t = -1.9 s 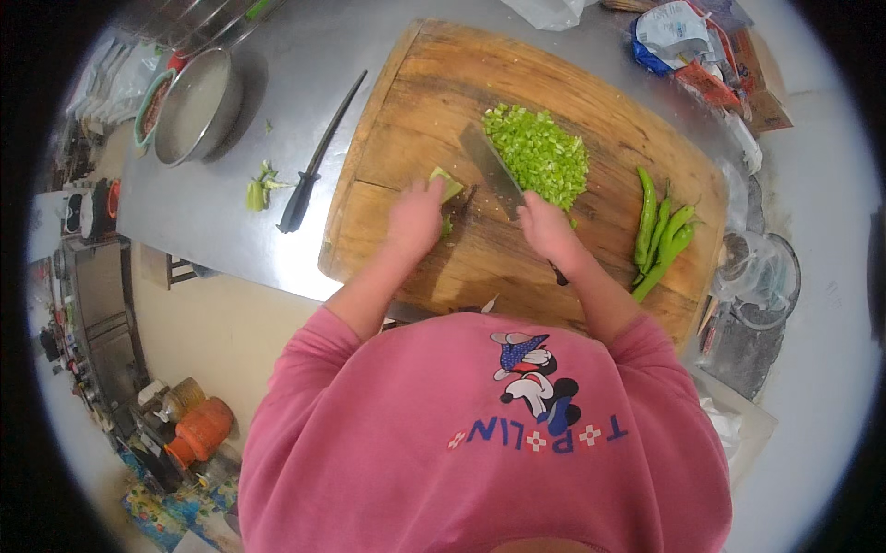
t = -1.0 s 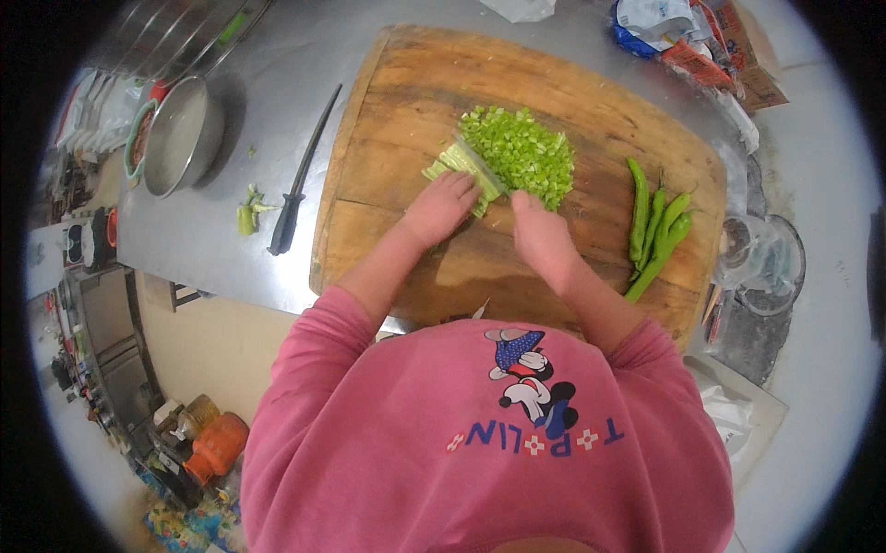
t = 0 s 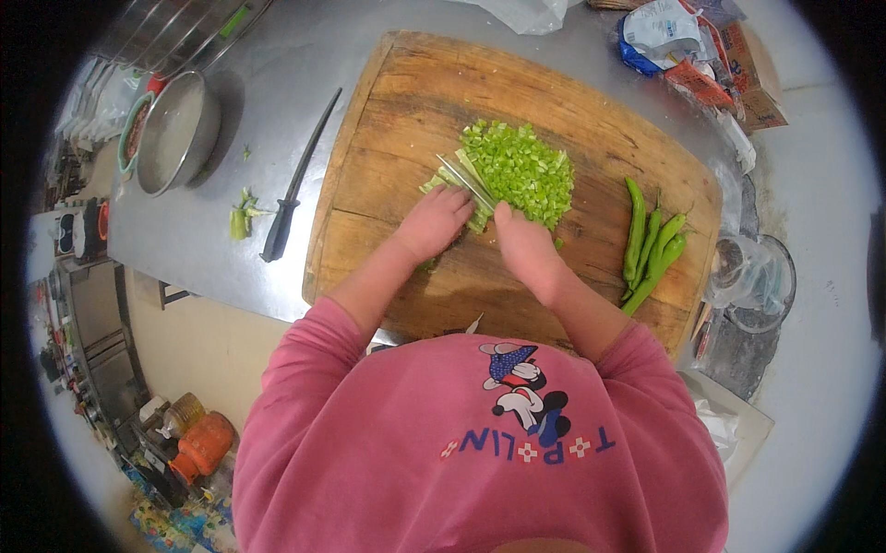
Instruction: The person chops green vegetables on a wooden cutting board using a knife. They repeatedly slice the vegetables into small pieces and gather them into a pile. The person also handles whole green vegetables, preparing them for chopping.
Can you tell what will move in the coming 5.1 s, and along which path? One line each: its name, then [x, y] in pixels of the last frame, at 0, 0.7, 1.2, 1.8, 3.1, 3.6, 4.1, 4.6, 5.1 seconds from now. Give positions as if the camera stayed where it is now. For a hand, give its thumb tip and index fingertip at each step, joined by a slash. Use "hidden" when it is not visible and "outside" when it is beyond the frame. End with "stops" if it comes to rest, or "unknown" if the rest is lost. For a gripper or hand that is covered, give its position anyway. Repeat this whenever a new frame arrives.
cleaver with black handle: [467, 182] [454, 189] [463, 189] [469, 179] [469, 180] [468, 176] [455, 170] [484, 185] [480, 183]
pale green pepper piece: [458, 185] [456, 197] [463, 189] [466, 202] [464, 204] [464, 212] [459, 205] [472, 166] [472, 166]
dark green pepper piece: [422, 265] [422, 265] [422, 265] [422, 265] [422, 265] [422, 265] [422, 265] [430, 252] [455, 190]
left hand: [459, 224]/[472, 204] [445, 229]/[454, 216] [452, 218]/[460, 208] [452, 222]/[459, 211] [454, 219]/[458, 211] [453, 219]/[458, 211] [444, 213]/[451, 204] [414, 258]/[429, 232] [452, 211]/[461, 194]
right hand: [508, 229]/[507, 221] [502, 231]/[500, 224] [509, 232]/[507, 225] [508, 220]/[506, 212] [510, 220]/[507, 211] [506, 219]/[503, 210] [491, 211]/[491, 203] [509, 224]/[516, 218] [520, 227]/[517, 218]

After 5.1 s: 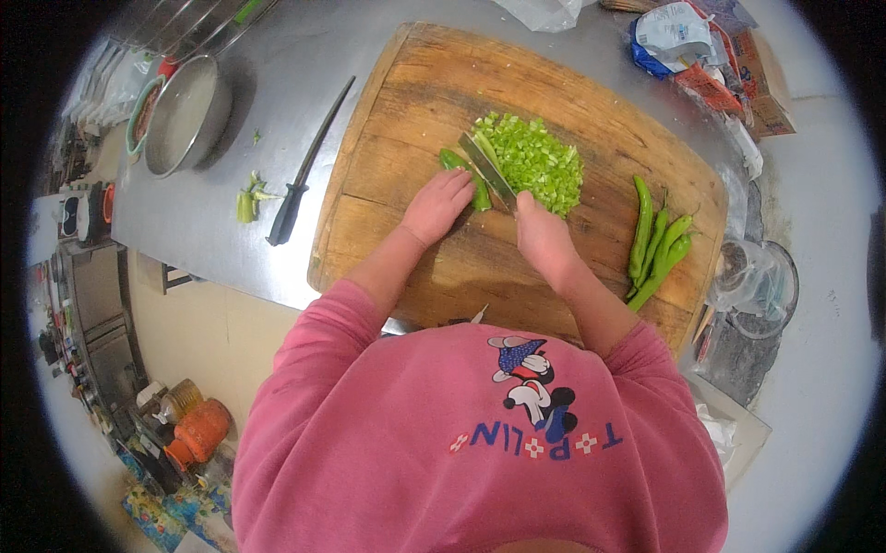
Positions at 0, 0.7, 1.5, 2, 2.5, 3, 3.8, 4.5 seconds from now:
cleaver with black handle: [490, 174] [465, 164] [471, 178] [472, 166] [469, 174] [467, 172] [550, 164] [562, 187]
pale green pepper piece: [489, 152] [489, 152] [489, 152] [489, 152] [489, 152] [489, 152] [490, 185] [490, 194]
dark green pepper piece: [467, 177] [465, 179] [467, 185] [466, 187] [467, 191] [464, 195] hidden hidden
left hand: [461, 201]/[471, 185] [465, 201]/[475, 187] [458, 199]/[466, 187] [458, 202]/[465, 192] [459, 198]/[463, 186] [451, 206]/[456, 195] [462, 199]/[491, 165] [465, 200]/[483, 172]
right hand: [528, 220]/[525, 211] [505, 205]/[505, 201] [516, 218]/[514, 213] [505, 204]/[509, 198] [506, 213]/[510, 206] [502, 215]/[508, 209] [558, 211]/[572, 207] [564, 233]/[575, 228]

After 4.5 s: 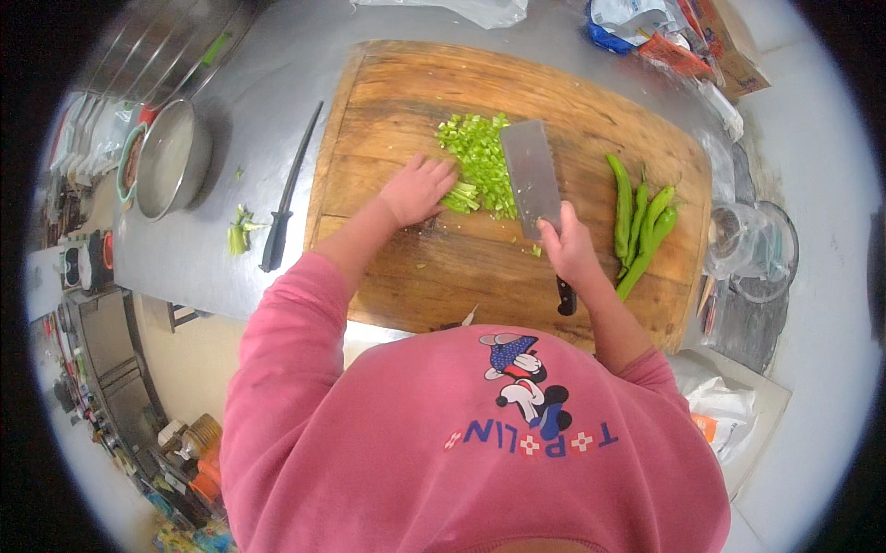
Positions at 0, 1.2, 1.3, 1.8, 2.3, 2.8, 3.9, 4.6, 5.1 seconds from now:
cleaver with black handle: [532, 177] [458, 156] [467, 158] [462, 162] [455, 168] [476, 155] [462, 177] [458, 179] [476, 171]
left hand: [441, 205]/[454, 175] [459, 208]/[458, 186] [459, 204]/[455, 183] [456, 204]/[454, 187] [455, 207]/[451, 189] [464, 199]/[459, 173] [454, 195]/[451, 184] [458, 213]/[453, 191] [461, 202]/[453, 182]
right hand: [540, 223]/[551, 216] [496, 198]/[496, 194] [503, 196]/[501, 192] [498, 203]/[499, 196] [494, 206]/[495, 200] [505, 198]/[515, 192] [507, 213]/[505, 208] [497, 218]/[498, 211] [513, 211]/[519, 204]

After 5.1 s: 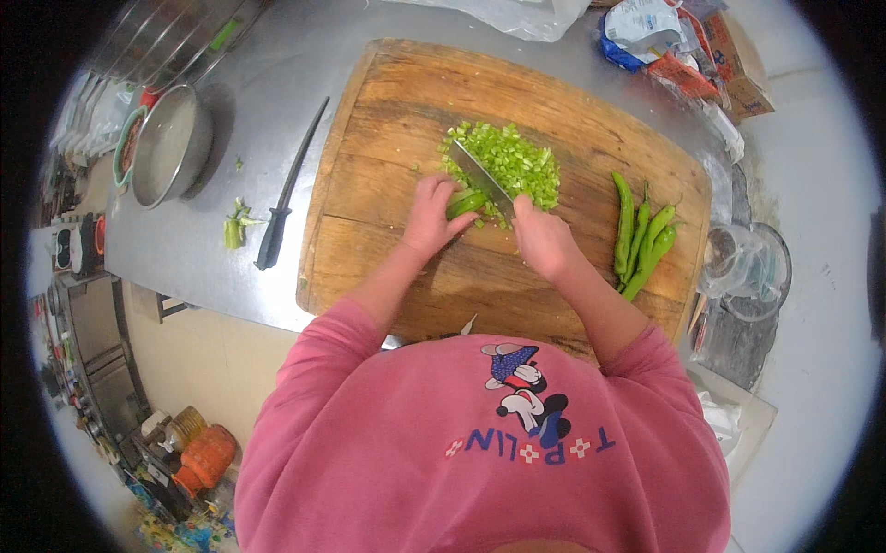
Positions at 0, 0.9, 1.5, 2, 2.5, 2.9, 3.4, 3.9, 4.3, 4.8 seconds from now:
cleaver with black handle: [483, 180] [473, 191] [478, 181] [461, 170] [450, 177] [460, 193] [464, 172] [449, 175] [453, 192] [449, 186]
pale green pepper piece: [465, 202] [468, 211] [462, 203] [459, 204] [460, 206] [456, 214] [463, 205] [459, 209] [456, 214] [448, 206]
left hand: [466, 210]/[459, 189] [463, 217]/[460, 201] [466, 206]/[456, 191] [459, 209]/[452, 196] [454, 216]/[448, 200] [455, 224]/[448, 205] [460, 216]/[455, 200] [458, 220]/[451, 204] [453, 222]/[448, 205] [430, 219]/[431, 206]
right hand: [518, 223]/[524, 216] [512, 234]/[511, 226] [511, 224]/[520, 218] [498, 213]/[498, 206] [490, 220]/[488, 213] [505, 237]/[504, 230] [498, 218]/[503, 211] [483, 215]/[487, 210] [493, 234]/[493, 227] [495, 229]/[494, 224]

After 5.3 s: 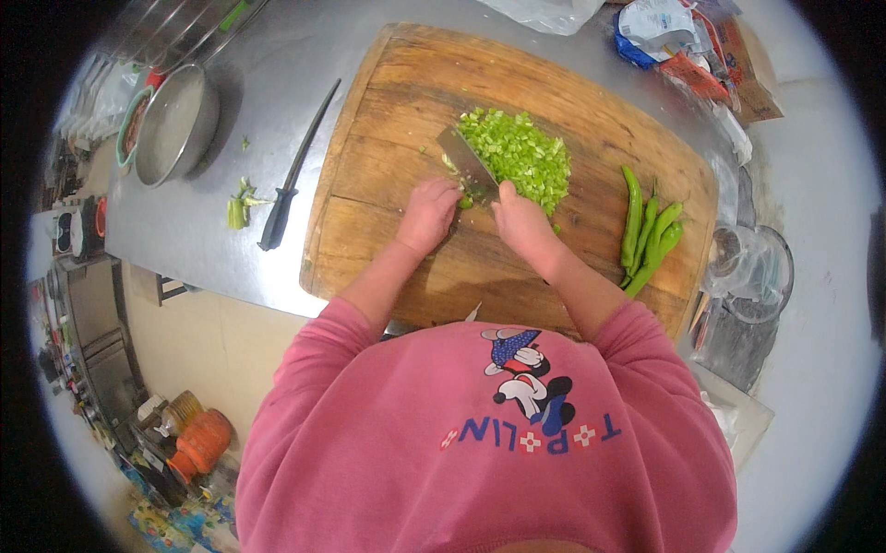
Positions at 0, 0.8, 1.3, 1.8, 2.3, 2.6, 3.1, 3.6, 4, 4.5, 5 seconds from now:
cleaver with black handle: [469, 166] [465, 176] [453, 166] [491, 184] [546, 267] [514, 257] stops
long green pepper: [634, 214] [634, 214] [634, 214] [634, 214] [634, 214] [634, 208] [570, 200] [504, 218] [423, 217] [334, 221] [315, 180]
left hand: [449, 202]/[458, 192] [435, 220]/[438, 213] [441, 214]/[447, 206] [396, 220]/[383, 193] [417, 211]/[418, 188] [544, 244]/[552, 230] [556, 231]/[535, 198] [536, 258]/[513, 209] [420, 235]/[418, 206] [339, 232]/[349, 209] [314, 191]/[314, 175]
right hand: [500, 206]/[505, 201] [493, 218]/[502, 211] [480, 204]/[485, 197] [500, 218]/[507, 213] [551, 277]/[556, 273] [626, 254]/[626, 251] [581, 267]/[582, 251] [507, 276]/[513, 248] [430, 249]/[424, 230] [334, 228]/[346, 188] [324, 228]/[354, 207]

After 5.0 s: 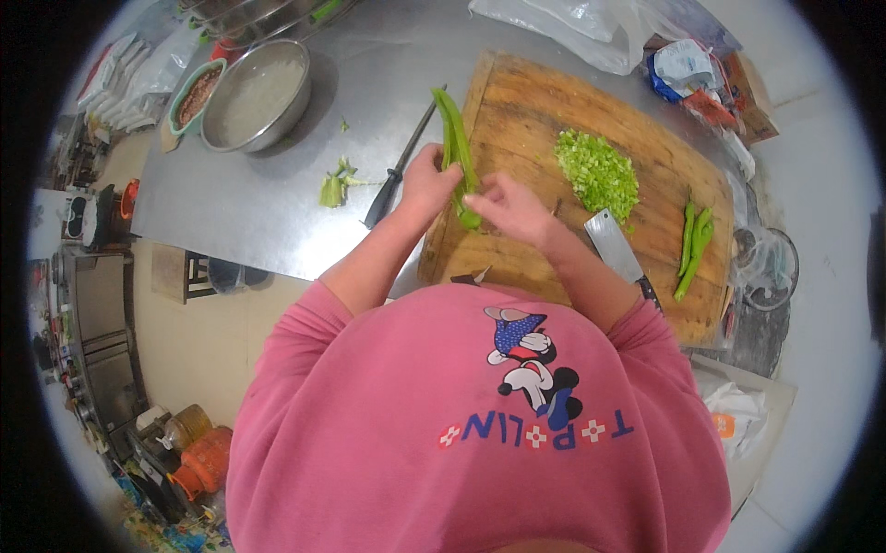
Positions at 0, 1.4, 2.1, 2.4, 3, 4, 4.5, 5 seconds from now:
long green pepper: [458, 158] [454, 162] [367, 173] [354, 200] [460, 211] [555, 234] [578, 242] [572, 217]
small pepper stem end: hidden hidden [495, 175] [409, 149] [371, 104] stops
left hand: [457, 167]/[452, 155] [472, 185]/[472, 179] [397, 178]/[399, 177] [385, 205]/[389, 205] [462, 207]/[461, 196] [542, 219]/[544, 222] [571, 232]/[574, 230] [565, 210]/[566, 208]
right hand: [471, 198]/[487, 188] [480, 205]/[481, 196] [485, 172]/[480, 174] [421, 148]/[428, 143] [457, 178]/[453, 164] [574, 186]/[566, 191] [587, 196]/[576, 201] [587, 198]/[574, 204]

